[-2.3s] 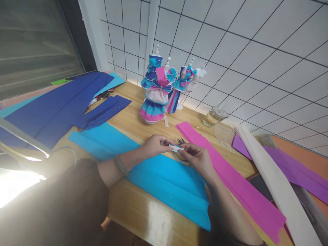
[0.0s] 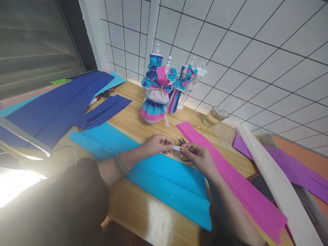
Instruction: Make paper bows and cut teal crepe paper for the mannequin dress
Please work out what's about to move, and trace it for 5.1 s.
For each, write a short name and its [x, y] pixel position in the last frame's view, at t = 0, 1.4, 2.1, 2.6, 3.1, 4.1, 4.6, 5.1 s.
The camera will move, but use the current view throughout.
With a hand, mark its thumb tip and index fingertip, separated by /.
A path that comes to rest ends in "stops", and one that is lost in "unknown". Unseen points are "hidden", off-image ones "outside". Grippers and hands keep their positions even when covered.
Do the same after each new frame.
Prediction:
small white and teal crepe paper piece: [176, 148] [177, 148] [177, 147] [179, 150] [178, 145] [174, 146] [176, 147] [171, 140]
left hand: [177, 148]/[175, 146] [176, 147]/[176, 145] [176, 148]/[175, 144] [176, 151]/[183, 144] [173, 146]/[178, 138] [174, 149]/[177, 143] [173, 148]/[175, 150] [169, 141]/[171, 142]
right hand: [183, 149]/[180, 149] [185, 150]/[182, 148] [182, 150]/[181, 144] [180, 153]/[176, 148] [185, 150]/[180, 148] [181, 152]/[176, 148] [181, 152]/[178, 144] [192, 143]/[193, 138]

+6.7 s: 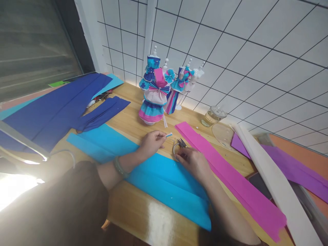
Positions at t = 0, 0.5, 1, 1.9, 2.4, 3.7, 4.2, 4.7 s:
small white and teal crepe paper piece: [167, 135] [165, 134] [165, 134] [175, 139] [177, 144] [174, 138] [174, 138] [175, 141]
thin white tape roll with loose strip: [180, 151] [180, 152] [180, 153] [189, 138] [188, 138] [195, 135] [182, 141] [179, 142]
left hand: [168, 138]/[167, 138] [165, 136]/[163, 136] [165, 136]/[164, 137] [174, 144]/[172, 144] [175, 147]/[173, 148] [175, 141]/[172, 142] [175, 141]/[172, 143] [176, 144]/[174, 145]
right hand: [177, 155]/[179, 158] [186, 150]/[188, 150] [184, 149]/[184, 149] [192, 141]/[189, 142] [186, 144]/[186, 143] [189, 145]/[188, 142] [184, 149]/[180, 140] [180, 153]/[176, 149]

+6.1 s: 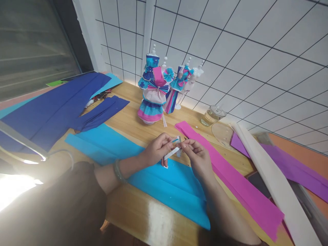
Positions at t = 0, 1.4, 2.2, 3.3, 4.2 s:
thin white tape roll with loose strip: [178, 147] [175, 152] [173, 153] [178, 161] [178, 158]
right hand: [183, 144]/[182, 145] [172, 156]/[172, 139] [170, 158]/[169, 141] [173, 152]/[171, 157] [176, 149]/[172, 152]

